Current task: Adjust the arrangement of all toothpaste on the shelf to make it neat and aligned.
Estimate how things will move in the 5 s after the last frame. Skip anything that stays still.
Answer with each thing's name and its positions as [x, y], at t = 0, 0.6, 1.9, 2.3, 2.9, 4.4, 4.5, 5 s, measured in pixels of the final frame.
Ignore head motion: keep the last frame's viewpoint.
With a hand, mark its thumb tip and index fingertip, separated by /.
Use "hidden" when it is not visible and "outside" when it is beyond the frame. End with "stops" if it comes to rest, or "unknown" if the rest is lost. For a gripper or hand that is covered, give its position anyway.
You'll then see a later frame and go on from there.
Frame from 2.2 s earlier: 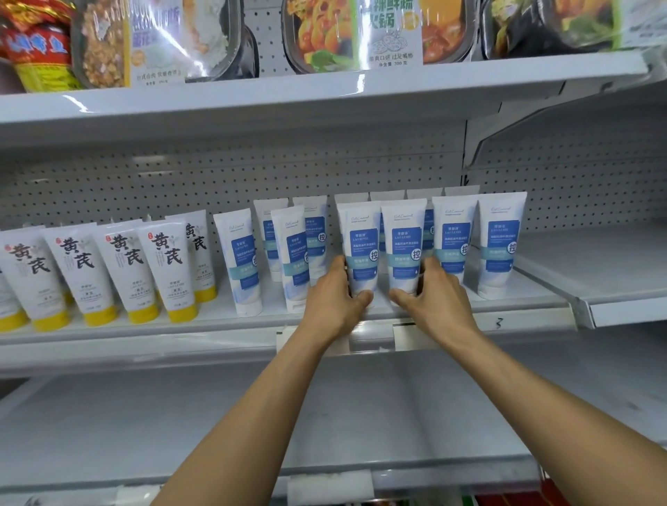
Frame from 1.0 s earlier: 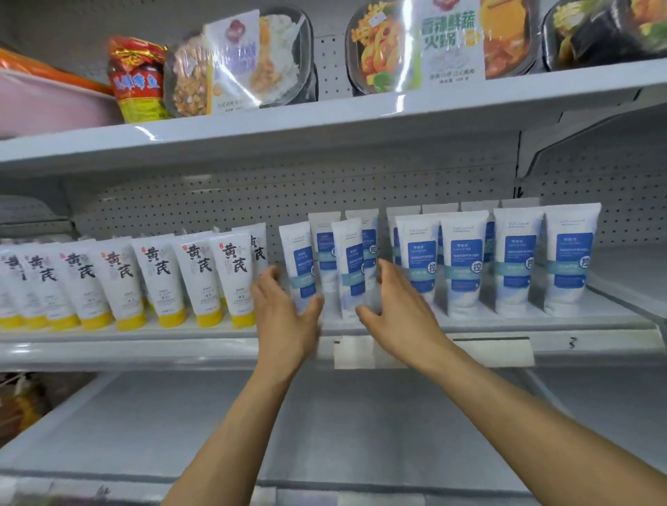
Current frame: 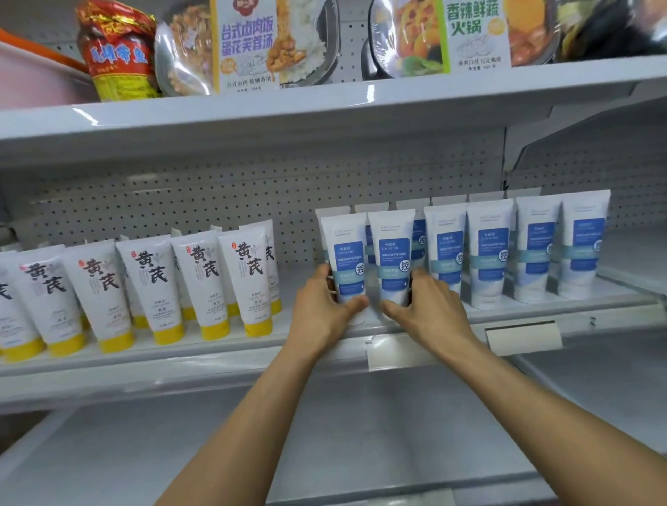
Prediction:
white tube with blue label: [393, 259] [389, 260] [394, 281] stops
white tube with blue label: [446, 252] [446, 252] [446, 252] [445, 259] [442, 260] [439, 269] stops
white tube with blue label: [583, 243] [583, 243] [583, 243] [583, 243] [583, 243] [607, 243] [608, 243] [628, 239]
left hand: [368, 298]/[349, 271] [363, 297]/[343, 270] [473, 206]/[449, 172] [452, 235]/[443, 230] [449, 233]/[446, 230] [542, 220]/[532, 219] [542, 220]/[530, 218] [549, 216]/[533, 212]
right hand: [380, 297]/[402, 282] [377, 300]/[402, 282] [508, 205]/[498, 173] [490, 230]/[488, 226] [488, 228]/[486, 227] [584, 227]/[570, 221] [585, 227]/[568, 220] [591, 227]/[574, 214]

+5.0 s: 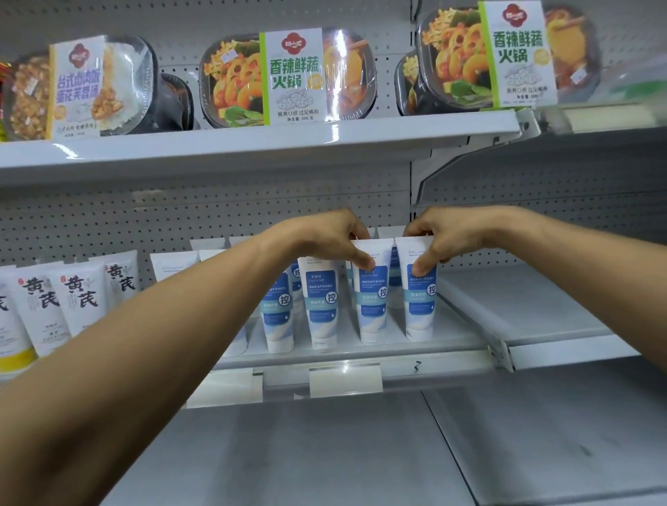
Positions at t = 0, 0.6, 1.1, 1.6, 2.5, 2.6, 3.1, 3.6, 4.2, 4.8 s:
white tube with yellow cap: [120, 278] [120, 278] [120, 278] [120, 278] [142, 284] [147, 285] [159, 287] stops
white tube with yellow cap: hidden hidden hidden [78, 261] [106, 269] [105, 269] [94, 270] [90, 279] [85, 283] [78, 275]
left hand: [374, 259]/[370, 253] [276, 258]/[274, 227] [73, 264]/[85, 253] [59, 250]/[91, 246] [112, 262]/[128, 257] [113, 263]/[128, 258] [68, 235]/[86, 232] [53, 272]/[66, 273] [69, 269]/[85, 265] [2, 246]/[26, 243]
right hand: [413, 271]/[406, 257] [346, 232]/[345, 208] [140, 243]/[144, 231] [103, 253]/[90, 247] [133, 261]/[128, 259] [133, 263]/[136, 262] [107, 249]/[118, 248] [94, 270]/[98, 267] [85, 271]/[96, 271] [56, 255]/[75, 249]

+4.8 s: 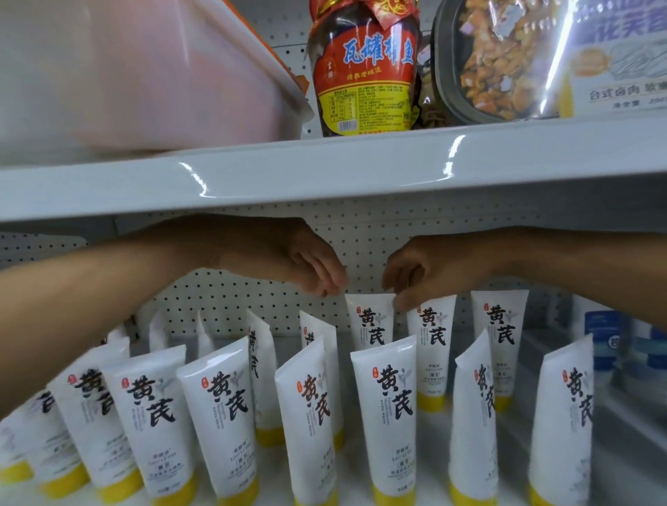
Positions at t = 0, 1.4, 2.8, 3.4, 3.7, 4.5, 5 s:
white tube with yellow cap: [563, 426] [563, 426] [563, 426] [563, 426] [563, 426] [563, 426] [549, 418]
white tube with yellow cap: [371, 326] [366, 340] [366, 317] stops
white tube with yellow cap: [323, 355] [317, 327] [314, 348] [312, 350] [316, 342] stops
white tube with yellow cap: [264, 373] [264, 373] [245, 331] [252, 329] [259, 336] stops
left hand: [320, 289]/[345, 285] [318, 318]/[326, 310] [261, 306]/[274, 297] [264, 308]/[278, 301] [268, 292]/[282, 283] [421, 374]/[412, 327] [484, 489]/[440, 408]
right hand: [388, 303]/[380, 289] [356, 322]/[364, 322] [303, 315]/[316, 312] [301, 316]/[305, 318] [296, 292]/[291, 283] [560, 322]/[524, 280] outside/[563, 410]

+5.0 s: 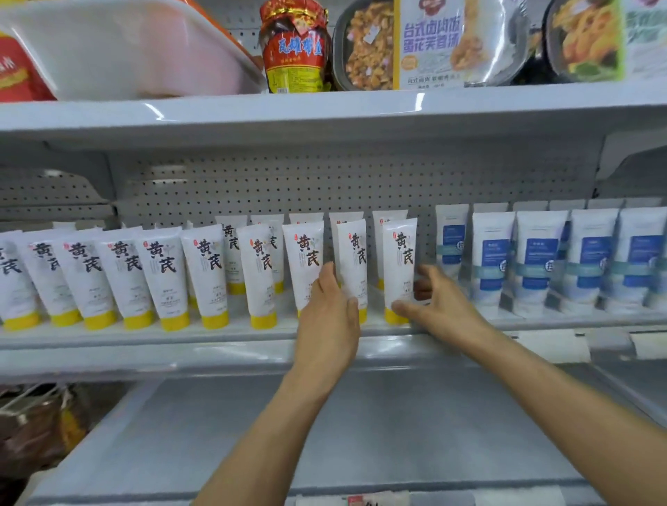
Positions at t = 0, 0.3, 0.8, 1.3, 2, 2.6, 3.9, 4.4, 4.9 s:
white tube with yellow cap: [305, 266] [305, 266] [305, 266] [305, 266] [305, 269] [305, 270] [295, 280] stops
left hand: [352, 296]/[333, 259] [375, 302]/[340, 274] [368, 301]/[348, 280] [367, 310]/[339, 273] [284, 299]/[249, 274] [276, 302]/[264, 277] [161, 300]/[167, 279] [106, 196]/[125, 192] [156, 235]/[173, 231]
right hand: [390, 308]/[409, 269] [382, 309]/[401, 285] [386, 305]/[409, 283] [387, 306]/[414, 277] [297, 296]/[328, 265] [292, 293]/[331, 271] [249, 266]/[245, 252] [179, 193]/[183, 195] [177, 234]/[194, 229]

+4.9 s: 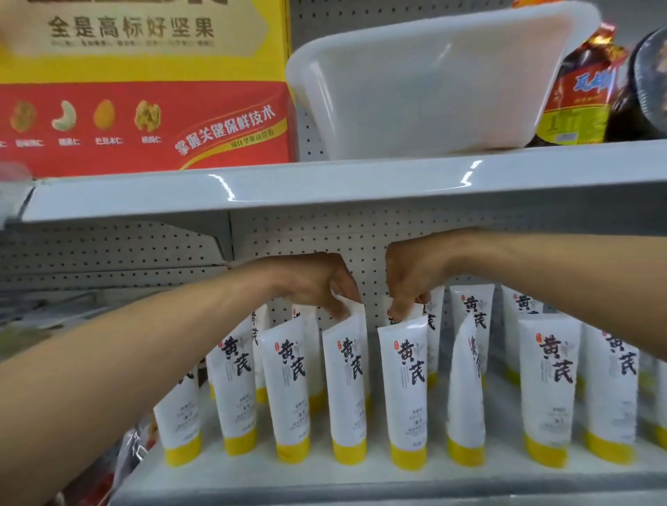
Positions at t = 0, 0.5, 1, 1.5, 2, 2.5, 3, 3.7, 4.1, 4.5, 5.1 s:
white tube with yellow cap: [401, 315] [377, 332] [377, 333] [374, 334] [375, 336] [371, 317] stops
white tube with yellow cap: [353, 316] [335, 314] [333, 313] [336, 316] [332, 313] [324, 333] stops
white tube with yellow cap: [310, 344] [310, 344] [310, 344] [310, 344] [310, 344] [310, 344] [310, 344] [281, 324] [275, 332] [271, 338] [271, 338]
white tube with yellow cap: [260, 336] [260, 336] [260, 336] [260, 336] [260, 336] [260, 336] [260, 336] [252, 313] [253, 312] [248, 313] [240, 314]
left hand: [348, 317]/[360, 309] [336, 297]/[337, 292] [334, 298]/[339, 294] [334, 309]/[338, 301] [331, 309]/[333, 303] [254, 281]/[269, 280] [219, 295]/[233, 284] [250, 312]/[253, 309] [250, 310]/[254, 307] [217, 327]/[220, 317] [205, 323]/[212, 315]
right hand: [390, 319]/[409, 311] [367, 301]/[375, 298] [368, 301]/[372, 300] [362, 308]/[365, 306] [361, 310]/[365, 305] [319, 280]/[316, 277] [273, 283]/[275, 287] [285, 316]/[310, 302] [276, 309]/[291, 306] [246, 318]/[256, 310] [238, 319]/[246, 316]

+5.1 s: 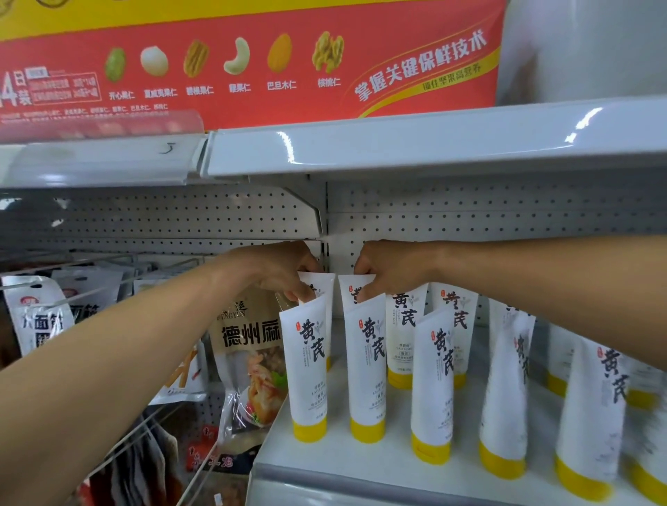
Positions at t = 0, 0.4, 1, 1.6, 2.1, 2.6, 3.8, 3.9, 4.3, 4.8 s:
white tube with yellow cap: [563, 355] [563, 355] [563, 355] [563, 355] [563, 355] [563, 355] [563, 355] [563, 355] [563, 355] outside
white tube with yellow cap: [511, 318] [511, 318] [511, 318] [511, 318] [511, 318] [511, 318] [511, 318] [511, 318] [511, 318] [593, 330]
white tube with yellow cap: [457, 328] [457, 328] [460, 326] [463, 329] [463, 329] [463, 329] [529, 332] [535, 317] stops
white tube with yellow cap: [404, 329] [404, 329] [404, 329] [404, 329] [406, 317] [411, 305] [464, 309] [463, 302] stops
white tube with yellow cap: [356, 292] [361, 292] [361, 292] [361, 292] [362, 290] [403, 296] stops
left hand: [315, 299]/[320, 291] [323, 303]/[325, 293] [316, 301]/[319, 282] [355, 286]/[358, 266] [359, 299]/[361, 284] [420, 273]/[416, 259] [475, 298]/[468, 286] [492, 287]/[484, 272] [556, 290]/[537, 269] [589, 297]/[577, 284]
right hand: [354, 297]/[360, 295] [374, 269]/[377, 266] [450, 305]/[447, 299] [412, 295]/[408, 277] [407, 299]/[406, 294] [474, 278]/[465, 262] [519, 304]/[512, 292] [536, 290]/[518, 273] [633, 310]/[600, 293] [650, 314]/[661, 306]

